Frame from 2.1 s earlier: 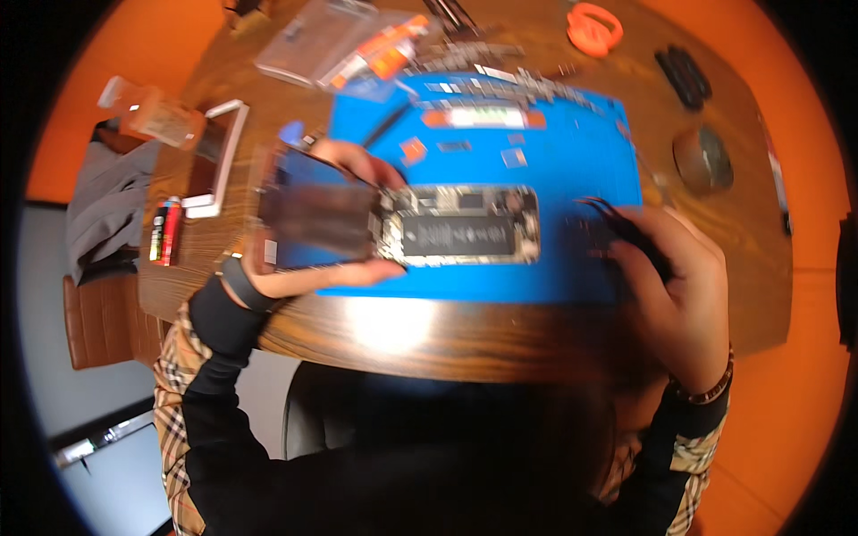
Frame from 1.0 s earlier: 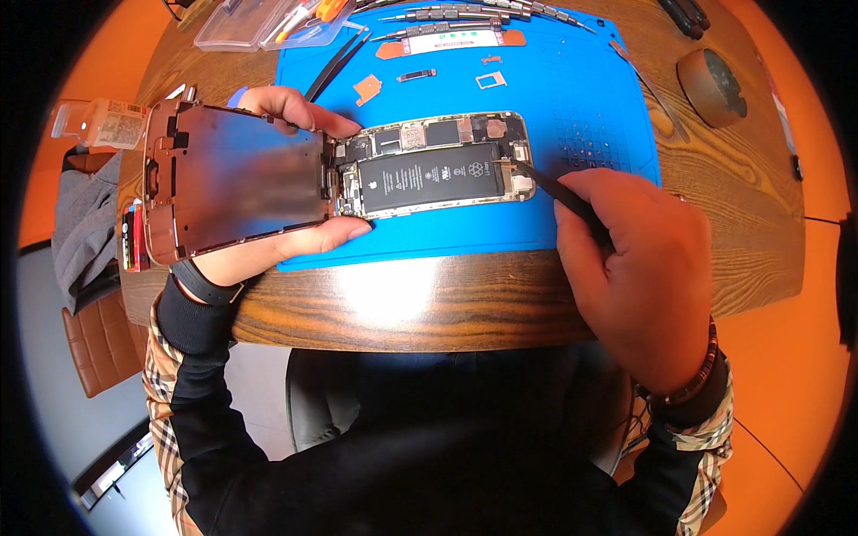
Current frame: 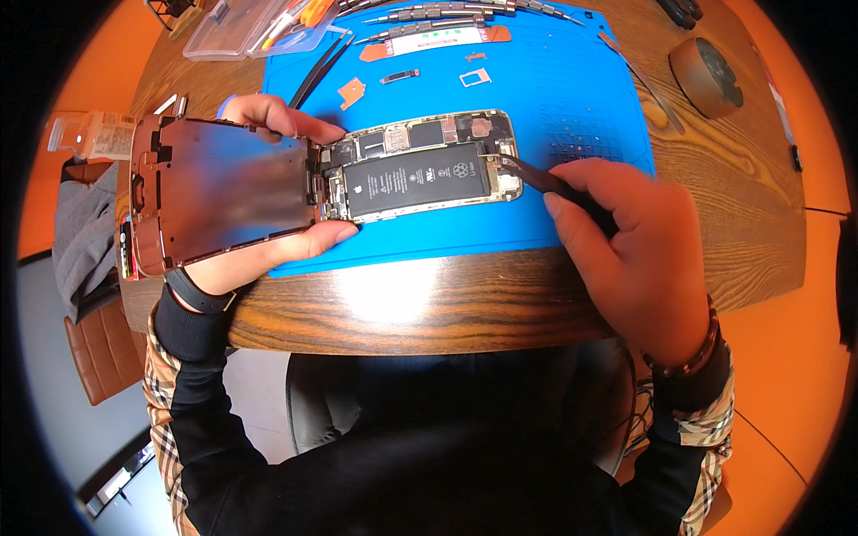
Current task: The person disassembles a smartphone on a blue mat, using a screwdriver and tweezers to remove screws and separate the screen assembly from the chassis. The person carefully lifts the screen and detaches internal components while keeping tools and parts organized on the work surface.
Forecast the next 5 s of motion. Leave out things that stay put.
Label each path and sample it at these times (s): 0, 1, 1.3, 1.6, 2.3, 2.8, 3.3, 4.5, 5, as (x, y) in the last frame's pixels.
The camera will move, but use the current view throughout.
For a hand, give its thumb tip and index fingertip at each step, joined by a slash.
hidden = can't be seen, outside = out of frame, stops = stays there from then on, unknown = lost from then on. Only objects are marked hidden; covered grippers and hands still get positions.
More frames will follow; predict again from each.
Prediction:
black curved-tip tweezers: (563, 190) (555, 186) (549, 188) (579, 178) (497, 210) (451, 186) (447, 187) (457, 189) (447, 154)
left hand: (349, 235)/(297, 128) (352, 234)/(299, 130) (352, 233)/(305, 131) (353, 234)/(310, 134) (339, 243)/(302, 123) (353, 220)/(318, 126) (349, 222)/(316, 124) (351, 245)/(302, 141) (357, 265)/(307, 161)
right hand: (558, 202)/(556, 181) (561, 199)/(558, 174) (558, 207)/(561, 184) (585, 192)/(584, 166) (501, 219)/(482, 183) (470, 197)/(439, 170) (464, 193)/(431, 170) (464, 222)/(426, 178) (474, 175)/(444, 129)

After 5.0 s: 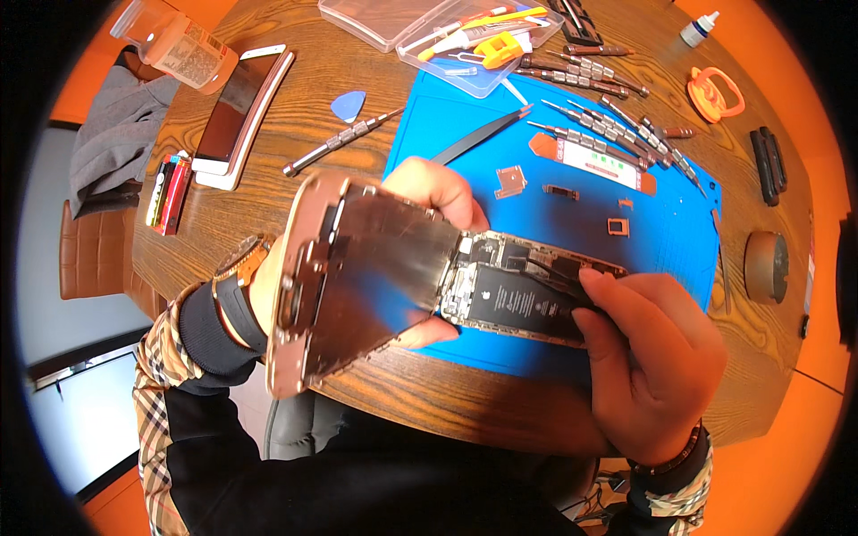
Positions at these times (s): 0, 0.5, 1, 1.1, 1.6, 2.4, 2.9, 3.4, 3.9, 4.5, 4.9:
opened smartphone with hinged screen: (485, 287) (494, 293) (508, 286) (509, 286) (513, 284) (509, 280) stops
black curved-tip tweezers: (579, 296) (569, 301) (622, 273) (622, 271) (673, 265) (685, 261) (677, 263) (671, 262) (690, 297) (664, 320) (656, 324)
left hand: (448, 347)/(448, 234) (456, 364)/(452, 256) (468, 353)/(467, 230) (468, 352)/(465, 230) (469, 344)/(467, 223) (457, 344)/(464, 216) (460, 344)/(457, 214) (462, 347)/(457, 216) (463, 349)/(461, 218) (458, 345)/(456, 220) (460, 344)/(450, 219)
right hand: (587, 319)/(593, 281) (594, 337)/(592, 293) (635, 288)/(635, 257) (636, 287)/(636, 256) (676, 277)/(676, 247) (696, 268)/(689, 246) (689, 266)/(677, 255) (684, 265)/(673, 255) (705, 313)/(711, 288) (678, 335)/(687, 315) (679, 357)/(678, 328)

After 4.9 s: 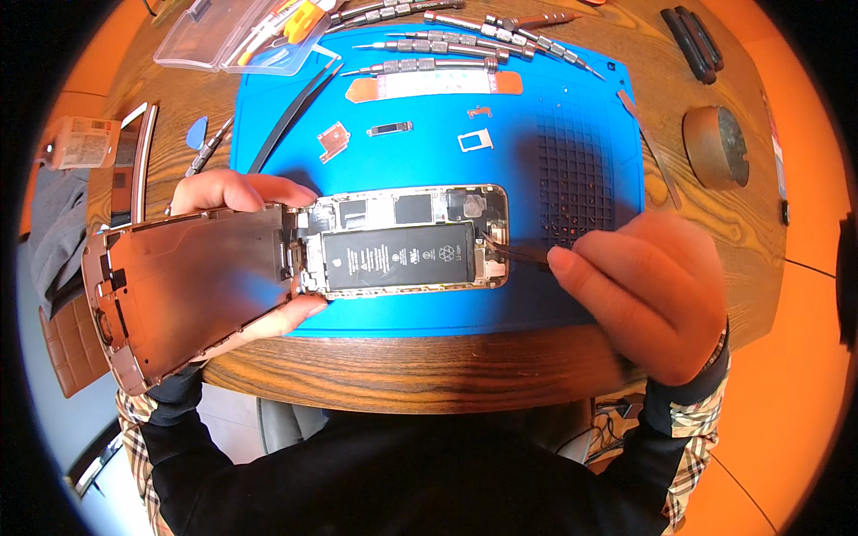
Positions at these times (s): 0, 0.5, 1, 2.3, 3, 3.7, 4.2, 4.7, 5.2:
opened smartphone with hinged screen: (337, 252) (330, 253) (330, 253) (329, 250) (324, 244) (318, 232) stops
black curved-tip tweezers: (536, 255) (535, 248) (540, 239) (540, 248) (533, 248) (531, 241) (547, 226) (544, 223) (549, 219)
left hand: (317, 323)/(254, 215) (312, 326)/(252, 212) (315, 325)/(251, 211) (315, 314)/(254, 206) (304, 309)/(244, 191) (302, 291)/(237, 186) (302, 302)/(238, 189) stops
right hand: (588, 289)/(563, 255) (587, 296)/(571, 248) (583, 273)/(570, 234) (574, 282)/(571, 250) (569, 281)/(559, 245) (576, 264)/(559, 236) (575, 239)/(567, 212) (577, 238)/(566, 212) (583, 231)/(569, 206)

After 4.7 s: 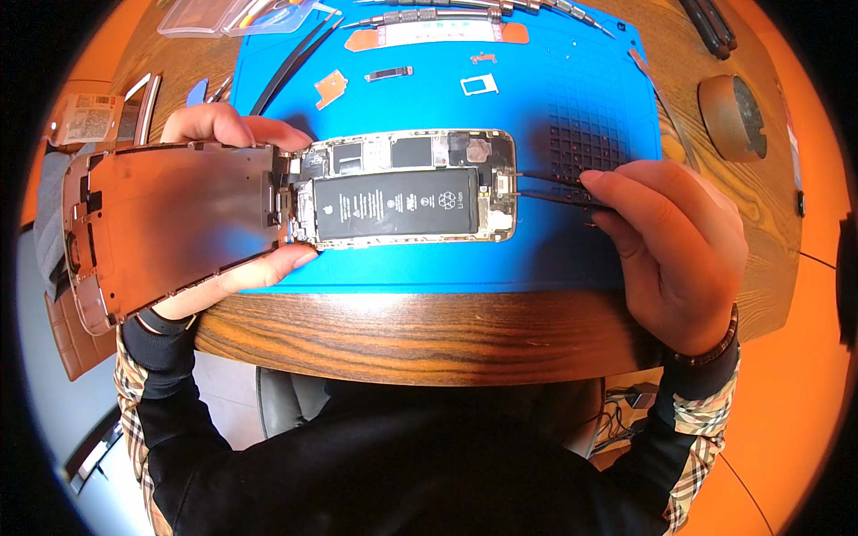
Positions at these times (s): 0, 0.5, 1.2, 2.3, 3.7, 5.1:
opened smartphone with hinged screen: (327, 200) (328, 197) (327, 193) (315, 187) (313, 188) (307, 188)
black curved-tip tweezers: (574, 192) (579, 187) (597, 189) (549, 203) (549, 204) (626, 128)
left hand: (307, 266)/(250, 151) (307, 267)/(247, 151) (305, 263)/(263, 127) (301, 246)/(249, 122) (301, 246)/(249, 124) (285, 244)/(261, 115)
right hand: (607, 210)/(599, 180) (614, 203)/(602, 174) (622, 212)/(622, 178) (600, 239)/(575, 189) (607, 244)/(575, 195) (642, 143)/(634, 107)

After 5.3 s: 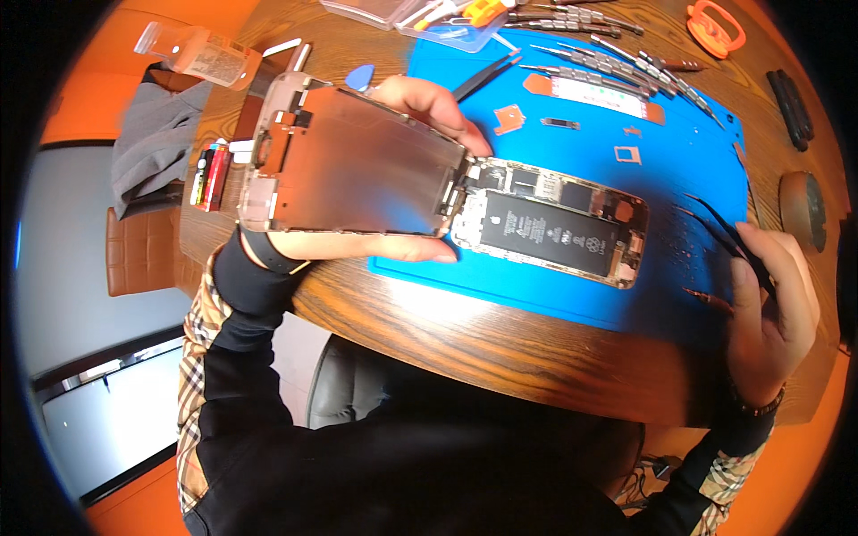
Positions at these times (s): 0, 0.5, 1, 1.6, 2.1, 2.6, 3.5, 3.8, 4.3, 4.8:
black curved-tip tweezers: (732, 239) (646, 283) (510, 318) (523, 312) (533, 305) (537, 302) (565, 300) (549, 293) (650, 286) (767, 188)
left hand: (454, 256)/(467, 134) (429, 274)/(454, 125) (428, 282)/(454, 133) (437, 287)/(457, 143) (443, 287)/(470, 136) (444, 280)/(468, 140) (438, 280)/(463, 132) (427, 272)/(457, 130) (418, 268)/(424, 122) (438, 265)/(461, 113)
right hand: (742, 261)/(743, 227) (658, 304)/(656, 258) (560, 364)/(539, 313) (569, 349)/(557, 303) (577, 349)/(572, 307) (578, 342)/(572, 302) (598, 328)/(623, 310) (592, 331)/(613, 325) (649, 291)/(675, 286) (776, 219)/(784, 229)

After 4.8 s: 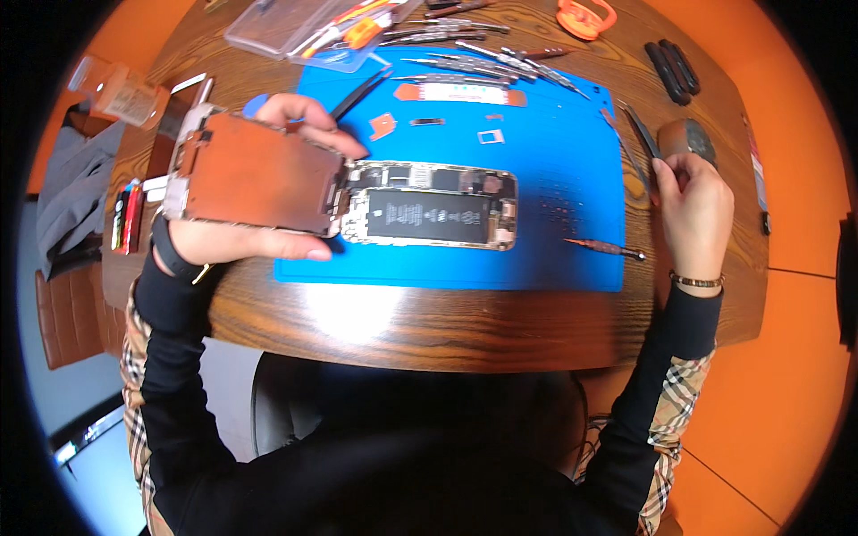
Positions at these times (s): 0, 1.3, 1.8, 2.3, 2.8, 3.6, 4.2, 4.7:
opened smartphone with hinged screen: (377, 206) (390, 196) (394, 192) (448, 185) (458, 184) (453, 171) (463, 177) hidden
metal precision screwdriver: (606, 248) (606, 248) (606, 248) (606, 248) (611, 246) (755, 122) (742, 114) (659, 68)
left hand: (326, 263)/(332, 121) (340, 206)/(345, 95) (360, 155)/(368, 79) (439, 116)/(442, 58) (456, 113)/(465, 63) (446, 41)/(473, 19) (471, 77)/outside unknown
right hand: (660, 163)/(671, 171) (495, 292)/(485, 160) (452, 333)/(485, 209) (407, 337)/(458, 229) (621, 265)/(637, 235) (768, 136)/(757, 94) (719, 82)/(725, 36) unknown

